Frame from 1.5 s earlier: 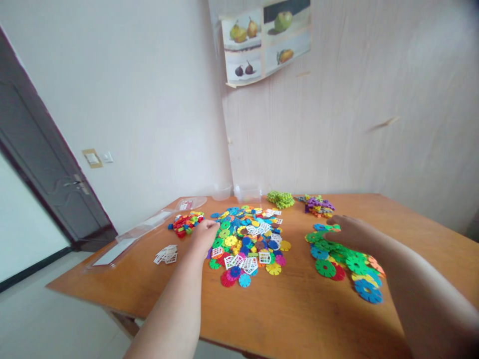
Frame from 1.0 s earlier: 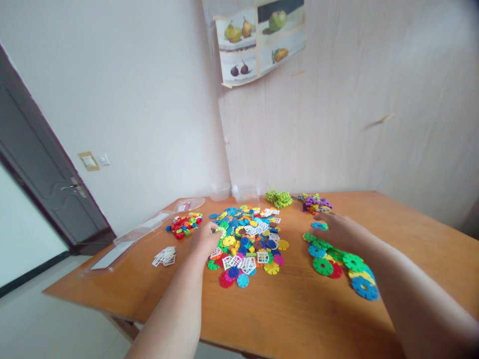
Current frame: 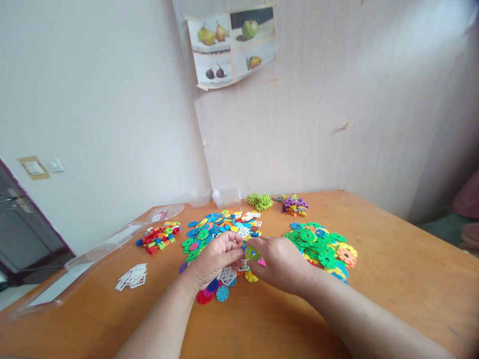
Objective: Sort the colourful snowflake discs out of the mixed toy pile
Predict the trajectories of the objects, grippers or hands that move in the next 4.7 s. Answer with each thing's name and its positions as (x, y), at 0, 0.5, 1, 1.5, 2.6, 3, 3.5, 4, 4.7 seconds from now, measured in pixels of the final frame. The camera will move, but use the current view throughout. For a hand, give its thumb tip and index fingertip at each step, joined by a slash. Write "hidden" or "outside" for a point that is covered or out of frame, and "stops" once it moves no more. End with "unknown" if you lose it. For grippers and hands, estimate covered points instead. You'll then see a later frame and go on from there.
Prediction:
lime green snowflake disc: (252, 253) (306, 214) (310, 231) hidden (311, 232) (311, 232) (311, 232) (311, 232) hidden
green snowflake disc: (203, 234) (203, 234) (203, 234) (203, 234) (203, 234) (203, 237) (201, 235) (242, 251) (294, 222)
left hand: (244, 250)/(243, 242) (207, 227)/(206, 229) (192, 228)/(191, 230) (199, 246)/(195, 248) (194, 243)/(193, 240) (205, 240)/(205, 232) (197, 233)/(200, 233) (239, 243)/(236, 237) (227, 233)/(227, 233)
right hand: (253, 260)/(250, 249) (307, 219)/(310, 222) (310, 225)/(312, 229) (301, 226)/(301, 227) (256, 253)/(265, 262) (237, 275)/(247, 286) (238, 273)/(246, 284) (240, 261)/(239, 241) (290, 227)/(292, 225)

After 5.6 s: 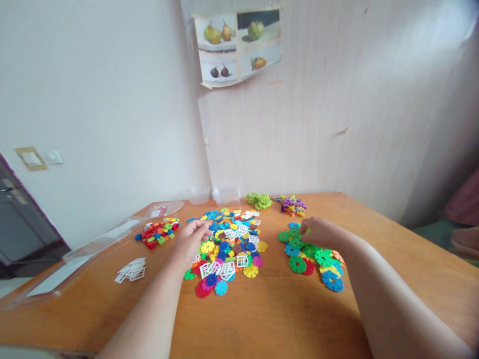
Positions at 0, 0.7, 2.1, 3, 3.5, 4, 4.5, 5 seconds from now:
lime green snowflake disc: (306, 232) hidden (317, 237) (317, 237) (317, 237) (317, 237) (317, 237) hidden
yellow snowflake disc: hidden hidden (203, 233) (200, 237) (208, 232) (236, 237) (252, 233) (306, 215)
left hand: (212, 223)/(209, 228) (208, 222)/(205, 226) (188, 228)/(189, 230) (200, 240)/(202, 239) (209, 235)/(206, 226) (235, 244)/(237, 230) (248, 252)/(250, 233) (201, 228)/(203, 225)
right hand: (307, 238)/(303, 236) (291, 238)/(284, 239) (242, 270)/(254, 280) (233, 289)/(242, 298) (236, 274)/(243, 282) (249, 244)/(246, 230) (260, 237)/(253, 236) (306, 220)/(308, 226)

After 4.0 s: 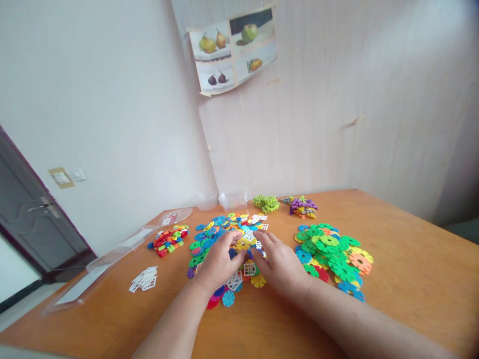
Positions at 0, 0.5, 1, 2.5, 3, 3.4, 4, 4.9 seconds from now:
yellow snowflake disc: (242, 244) (258, 239) (317, 217) hidden hidden (329, 241) stops
pale yellow snowflake disc: hidden hidden hidden (219, 242) (229, 239) (253, 257) (305, 215) hidden
left hand: (242, 251)/(243, 236) (256, 259)/(257, 239) (208, 235)/(211, 231) (225, 239)/(223, 244) (224, 234)/(226, 241) (249, 248)/(248, 260) (230, 236)/(231, 241) (213, 240)/(214, 243)
right hand: (256, 251)/(253, 236) (267, 243)/(260, 241) (318, 222)/(320, 228) (303, 222)/(305, 224) (282, 226)/(282, 226) (253, 266)/(245, 243) (305, 220)/(307, 224) (318, 225)/(319, 230)

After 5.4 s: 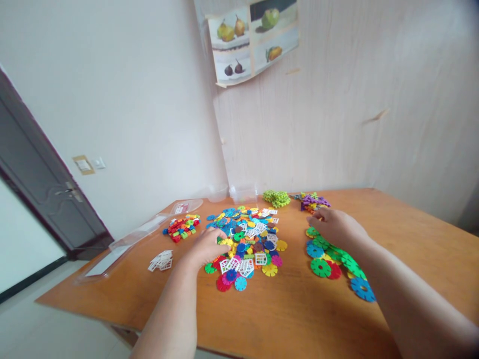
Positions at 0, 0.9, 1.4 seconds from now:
yellow snowflake disc: (227, 242) (226, 240) (258, 246)
left hand: (228, 249)/(227, 242) (228, 237)/(226, 237) (259, 246)/(257, 234)
right hand: (311, 220)/(314, 223) (299, 223)/(303, 228) (260, 265)/(254, 241)

